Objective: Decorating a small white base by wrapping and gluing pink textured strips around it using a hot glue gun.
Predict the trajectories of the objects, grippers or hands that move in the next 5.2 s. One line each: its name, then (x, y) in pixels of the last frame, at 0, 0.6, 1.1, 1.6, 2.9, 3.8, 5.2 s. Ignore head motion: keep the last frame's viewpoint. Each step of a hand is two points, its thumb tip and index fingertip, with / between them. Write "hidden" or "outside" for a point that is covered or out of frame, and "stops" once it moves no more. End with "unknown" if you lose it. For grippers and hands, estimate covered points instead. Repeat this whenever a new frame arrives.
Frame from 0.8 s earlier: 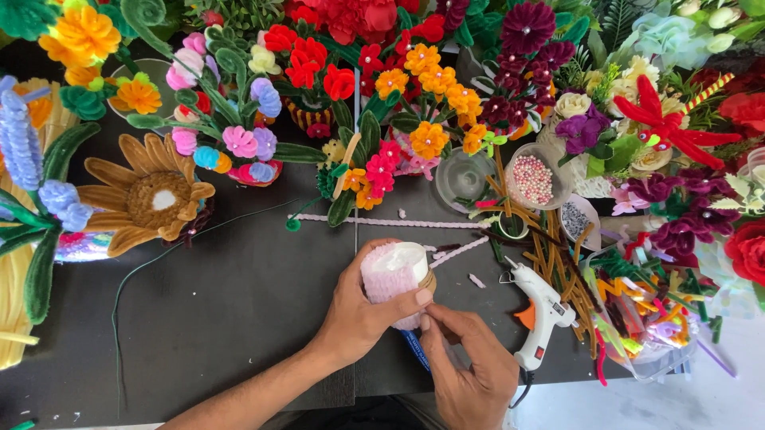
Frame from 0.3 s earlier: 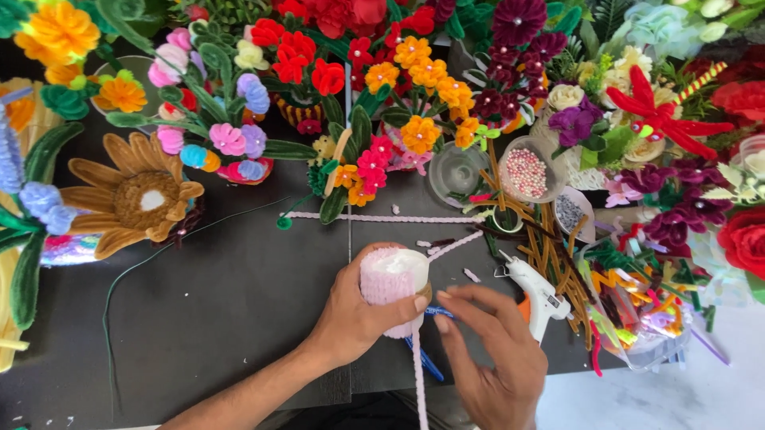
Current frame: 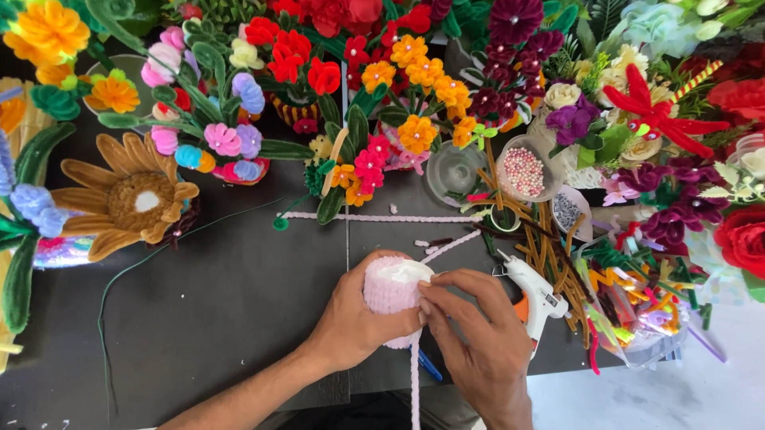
white cup wrapped with pink strips: (396, 296) (402, 304) (405, 308) (382, 277) (399, 285) (375, 262) (381, 268)
blue-handled cutters: (427, 361) (427, 361) (427, 361) (427, 361) (427, 361) (427, 361) (438, 319)
pink braided strip: (415, 382) (419, 385) (421, 388) (429, 365) (472, 350) (471, 278) (477, 267)
left hand: (424, 315)/(411, 271) (428, 325)/(418, 284) (433, 337)/(424, 286) (405, 282)/(385, 247) (405, 293)/(402, 264) (394, 272)/(380, 243) (402, 280)/(383, 244)
right hand: (425, 304)/(426, 288) (427, 311)/(427, 294) (433, 311)/(430, 313) (425, 321)/(437, 295) (431, 312)/(428, 315) (395, 362)/(436, 300) (447, 328)/(421, 320)

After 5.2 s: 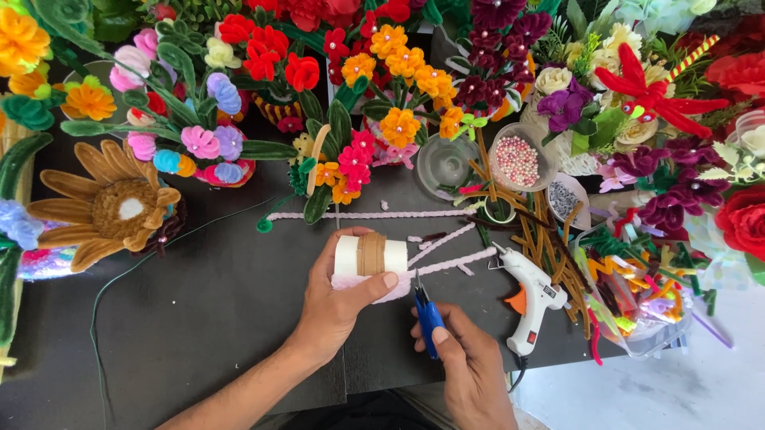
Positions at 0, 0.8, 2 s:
blue-handled cutters: (427, 315) (431, 319) (402, 327)
right hand: (440, 323)/(415, 316) (441, 327)/(417, 320) (408, 292)/(415, 279)

